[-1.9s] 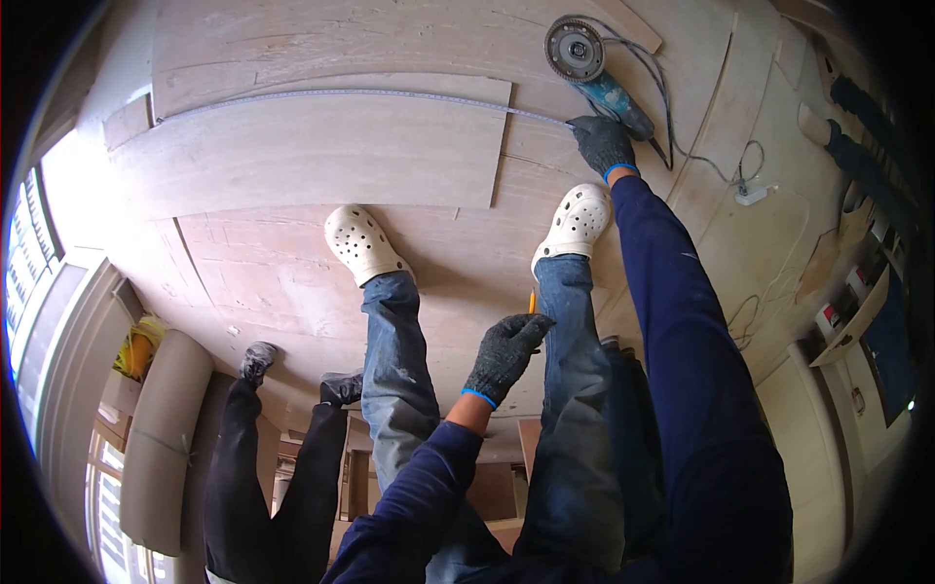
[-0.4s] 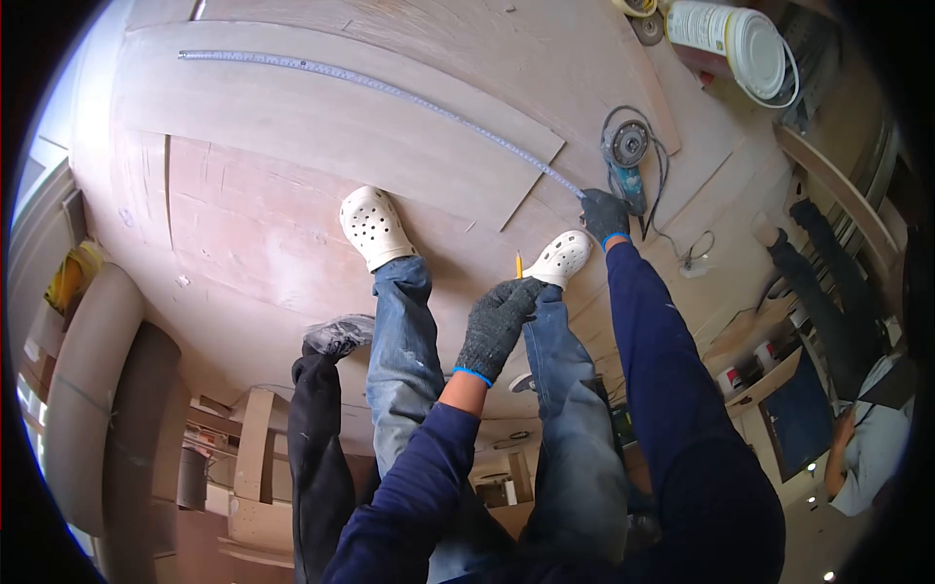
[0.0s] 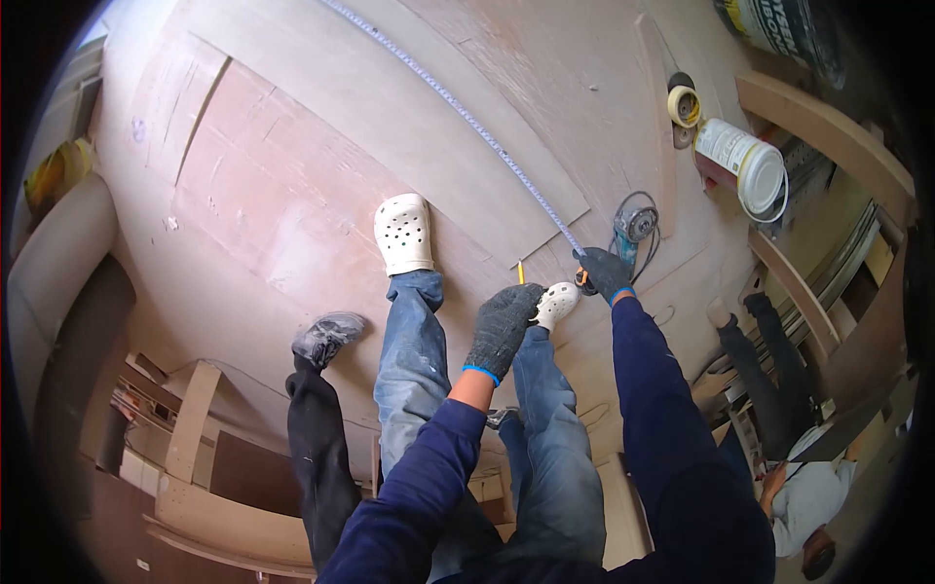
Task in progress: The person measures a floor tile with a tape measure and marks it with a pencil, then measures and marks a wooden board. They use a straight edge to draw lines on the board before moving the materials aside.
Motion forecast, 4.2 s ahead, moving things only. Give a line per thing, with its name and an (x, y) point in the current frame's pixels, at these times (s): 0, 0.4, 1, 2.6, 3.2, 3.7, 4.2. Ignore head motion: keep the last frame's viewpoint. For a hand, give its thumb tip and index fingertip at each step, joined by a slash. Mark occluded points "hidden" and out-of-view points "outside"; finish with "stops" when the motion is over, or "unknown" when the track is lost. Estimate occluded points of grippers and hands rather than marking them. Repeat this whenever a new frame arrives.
orange and black tape measure: (586, 277) (569, 273) (567, 281) (556, 321) (560, 333) stops
left hand: (531, 308)/(542, 289) (519, 302)/(527, 284) (542, 299)/(541, 293) (543, 313)/(546, 300) (553, 327)/(552, 316) stops
right hand: (581, 255)/(580, 254) (562, 250)/(561, 249) (560, 262)/(559, 263) (755, 407)/(784, 406) unknown

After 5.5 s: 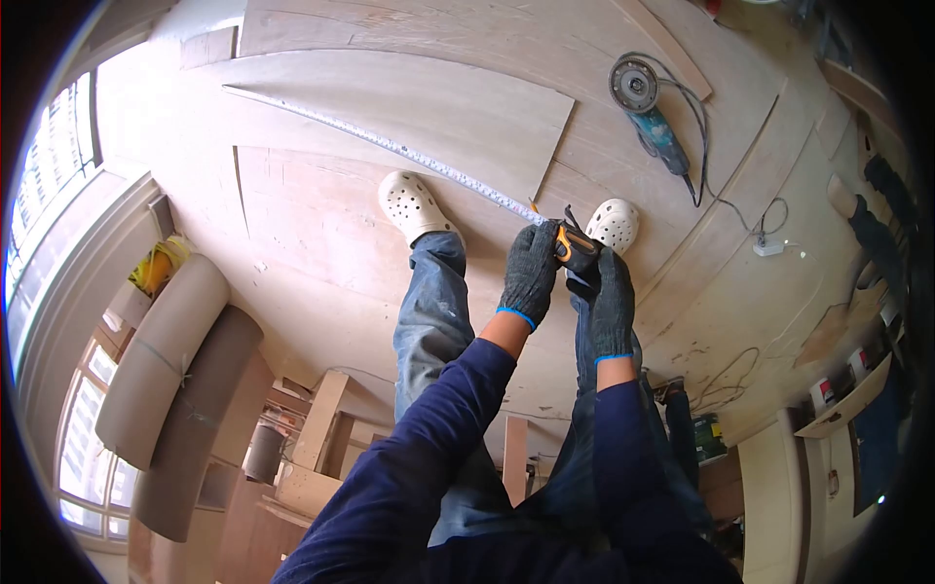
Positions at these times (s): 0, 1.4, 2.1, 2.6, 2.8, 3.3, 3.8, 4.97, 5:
orange and black tape measure: (573, 248) (593, 251) (580, 244) (577, 245) (573, 241) (616, 270) (626, 270) (184, 423) (192, 444)
yellow pencil: (535, 210) (559, 217) (545, 208) (537, 206) (529, 198) (569, 208) (609, 196) (107, 345) (107, 368)
left hand: (552, 227)/(561, 230) (577, 230)/(583, 238) (562, 223)/(571, 231) (560, 224)/(564, 227) (552, 216)/(558, 213) (576, 237)/(577, 223) (581, 215)/(591, 210) (129, 366)/(127, 323) (131, 381)/(129, 337)
right hand: (606, 254)/(593, 246) (594, 249)/(600, 231) (579, 243)/(582, 227) (579, 242)/(580, 227) (581, 241)/(580, 227) (610, 258)/(599, 253) (599, 244)/(593, 241) (354, 20)/(362, 27) (354, 22)/(363, 29)

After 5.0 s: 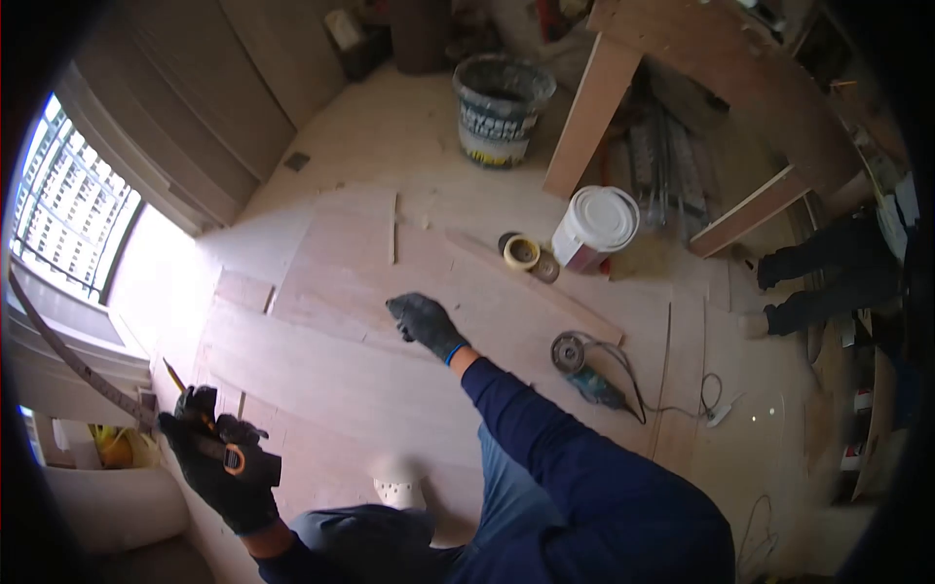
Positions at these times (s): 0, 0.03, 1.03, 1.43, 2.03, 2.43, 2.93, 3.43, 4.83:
orange and black tape measure: (245, 463) (251, 475) (322, 532) (445, 444) (472, 457) (457, 466) (460, 477) (460, 477) hidden
yellow pencil: (177, 380) (173, 387) (237, 452) hidden hidden hidden hidden (429, 473) (429, 473)
long aluminum straight edge: hidden hidden outside (788, 34) (707, 172) (718, 175) (653, 151) (310, 291) (239, 496)
left hand: (171, 419)/(197, 391) (170, 427)/(197, 398) (230, 435)/(266, 417) (416, 405)/(417, 409) (473, 441)/(467, 436) (452, 449)/(436, 449) (418, 371)/(407, 370) (266, 374)/(282, 329) unknown
right hand: (393, 303)/(394, 311) (392, 305)/(393, 313) outside (812, 154)/(825, 142) (632, 372)/(667, 348) (651, 387)/(669, 370) (626, 416)/(642, 380) (578, 471)/(583, 433) outside

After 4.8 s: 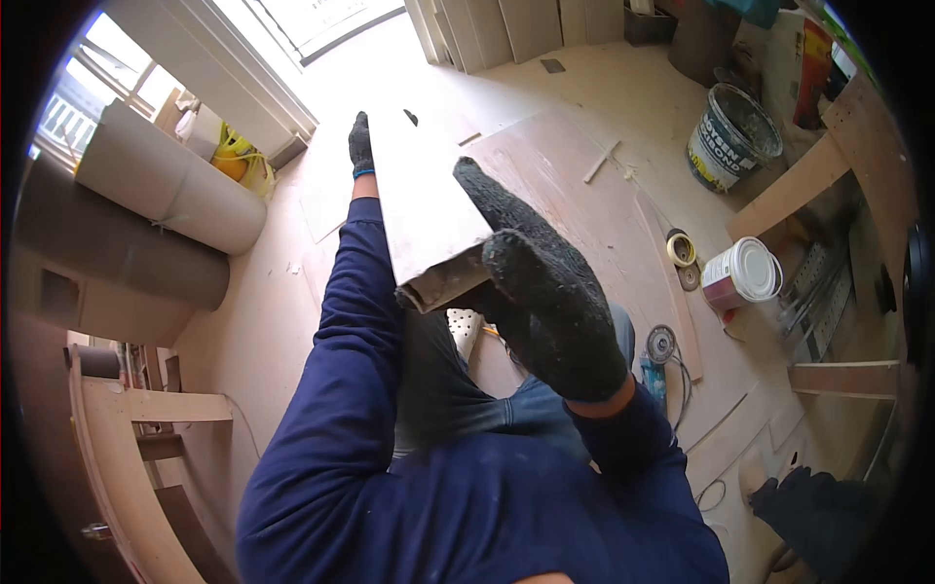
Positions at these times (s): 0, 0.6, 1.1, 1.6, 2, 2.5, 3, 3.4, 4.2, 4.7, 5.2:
orange and black tape measure: hidden hidden hidden hidden hidden hidden hidden (546, 287) (515, 254) (526, 250) (534, 254)
yellow pencil: (491, 331) (491, 331) (491, 331) (491, 331) (491, 331) (491, 331) (491, 331) (491, 331) (587, 366) (662, 375) (634, 378)
long aluminum straight edge: (409, 168) (413, 180) (424, 184) (551, 211) (531, 242) (529, 265) (537, 277) (532, 255) (540, 285) (555, 292) (552, 290)
right hand: (479, 298)/(477, 217) (516, 281)/(490, 191) (534, 260)/(519, 196) (661, 319)/(642, 290) (624, 361)/(622, 344) (599, 386)/(611, 365) (625, 409)/(643, 390) (563, 339)/(557, 342) (584, 369)/(584, 374) (652, 380)/(652, 387) (630, 382)/(632, 387)

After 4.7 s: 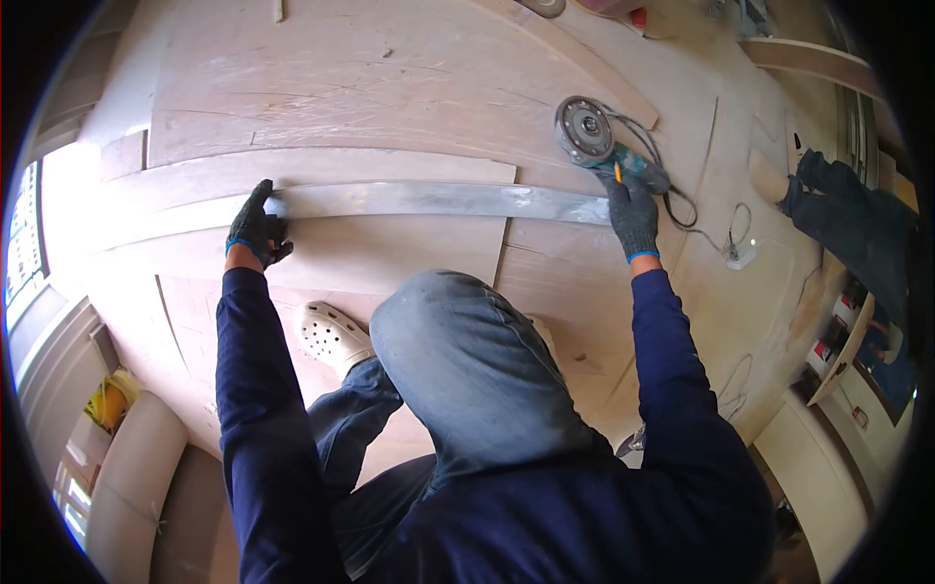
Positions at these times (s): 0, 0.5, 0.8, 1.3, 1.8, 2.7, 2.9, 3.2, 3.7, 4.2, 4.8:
orange and black tape measure: (275, 231) (280, 237) (283, 239) (285, 237) (280, 236) (275, 238) (279, 242) (284, 249) (281, 247) stops
yellow pencil: (618, 174) (580, 195) (578, 199) (578, 193) (567, 198) (565, 206) (572, 205) (589, 199) (587, 199) (580, 191) (575, 194)
long aluminum straight edge: (373, 199) (365, 206) (366, 207) (369, 206) (313, 209) (297, 207) (315, 205) (379, 208) (379, 208) (359, 207) (360, 208)
left hand: (270, 180)/(279, 208) (269, 185)/(278, 229) (266, 191)/(281, 230) (265, 191)/(284, 229) (268, 199)/(266, 216) (252, 195)/(258, 220) (252, 196)/(260, 228) (259, 197)/(272, 243) (269, 210)/(276, 248) (275, 205)/(287, 226) (261, 194)/(283, 229)
right hand: (605, 182)/(610, 186) (576, 205)/(583, 207) (573, 210)/(581, 213) (573, 206)/(582, 209) stops

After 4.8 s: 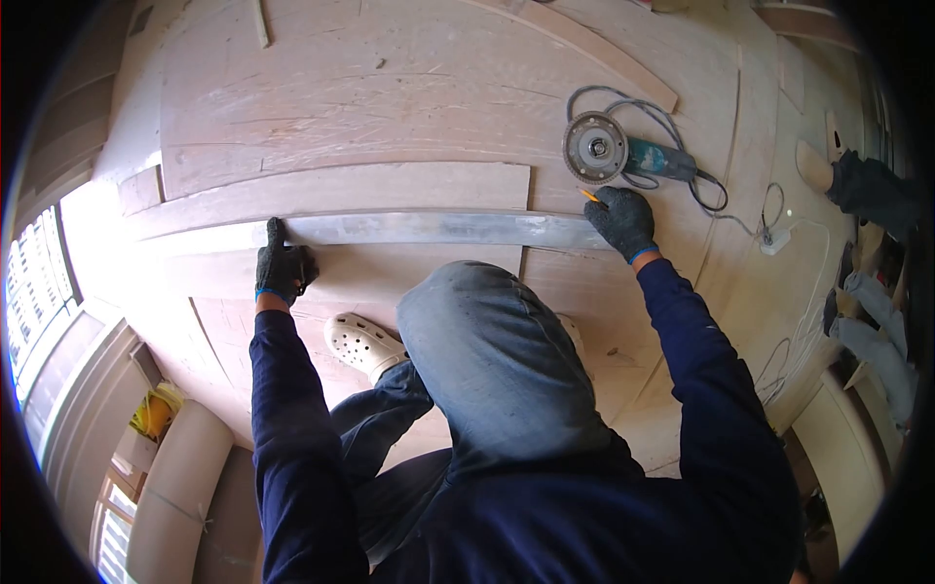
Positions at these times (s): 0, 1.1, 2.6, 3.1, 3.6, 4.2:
yellow pencil: (590, 196) (589, 189) (593, 187) (592, 191) (592, 200) (530, 211)
long aluminum straight edge: (373, 228) (362, 229) (300, 231) (344, 231) (349, 226) (313, 233)
left hand: (276, 222)/(302, 252) (273, 222)/(300, 252) (271, 225)/(279, 238) (269, 224)/(284, 263) (300, 242)/(304, 254) (272, 221)/(286, 241)
right hand: (592, 206)/(600, 203) (590, 198)/(599, 195) (589, 194)/(601, 195) (590, 198)/(598, 196) (593, 218)/(591, 197) (551, 217)/(547, 209)

